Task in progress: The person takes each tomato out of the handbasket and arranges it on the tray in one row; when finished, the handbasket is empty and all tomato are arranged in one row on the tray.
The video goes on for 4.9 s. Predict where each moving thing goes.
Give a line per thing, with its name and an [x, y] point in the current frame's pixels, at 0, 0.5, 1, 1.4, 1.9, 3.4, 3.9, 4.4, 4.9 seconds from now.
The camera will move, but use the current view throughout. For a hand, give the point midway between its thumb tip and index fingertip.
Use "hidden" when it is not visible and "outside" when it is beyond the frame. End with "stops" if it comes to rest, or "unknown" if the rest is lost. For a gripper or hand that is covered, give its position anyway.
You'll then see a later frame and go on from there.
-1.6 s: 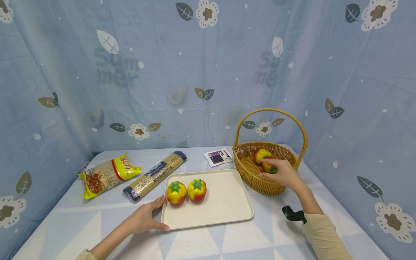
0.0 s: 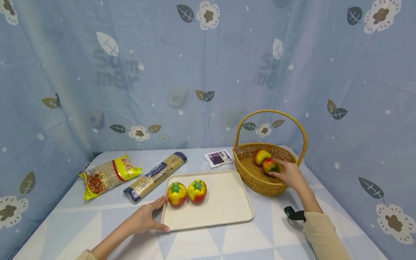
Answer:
right hand: [270, 167] [270, 165] [266, 163] [266, 162] [266, 162] [262, 163] [263, 164] [265, 162] [264, 159]

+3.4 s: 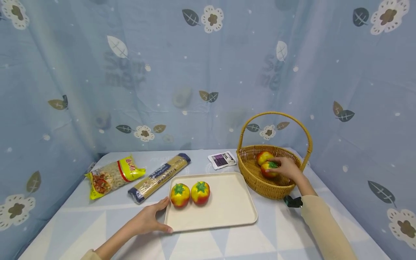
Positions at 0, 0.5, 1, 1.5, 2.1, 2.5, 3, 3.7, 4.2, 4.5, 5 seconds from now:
red and yellow tomato: [270, 170] [270, 170] [272, 167] [271, 165] [268, 164] [264, 163] [257, 165] [248, 168] [238, 173] [233, 177] [227, 184]
right hand: [265, 165] [267, 165] [269, 163] [268, 161] [265, 160] [260, 159] [252, 161] [242, 164] [232, 170] [227, 174] [221, 182]

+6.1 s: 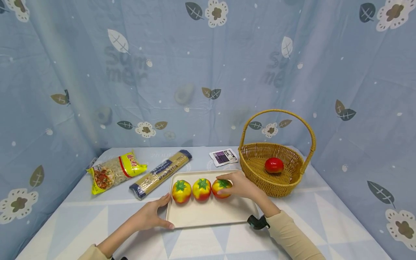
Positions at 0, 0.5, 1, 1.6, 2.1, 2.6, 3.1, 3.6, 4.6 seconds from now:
right hand: [215, 186] [215, 186] [217, 184] [227, 180] [236, 176] [246, 171] [255, 167] [264, 165] [272, 160]

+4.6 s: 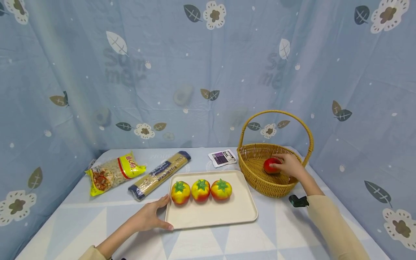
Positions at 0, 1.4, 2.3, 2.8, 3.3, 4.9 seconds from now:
right hand: [270, 160] [269, 164] [270, 164] [271, 165] [271, 172] [271, 164]

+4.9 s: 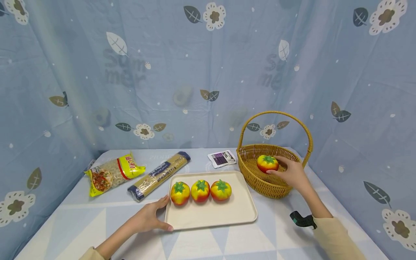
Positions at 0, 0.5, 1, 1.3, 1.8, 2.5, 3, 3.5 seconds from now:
red and yellow tomato: [267, 164] [257, 167] [249, 173] [245, 177] [242, 184] [240, 187] [241, 188] hidden
right hand: [270, 165] [260, 169] [251, 175] [246, 180] [243, 185] stops

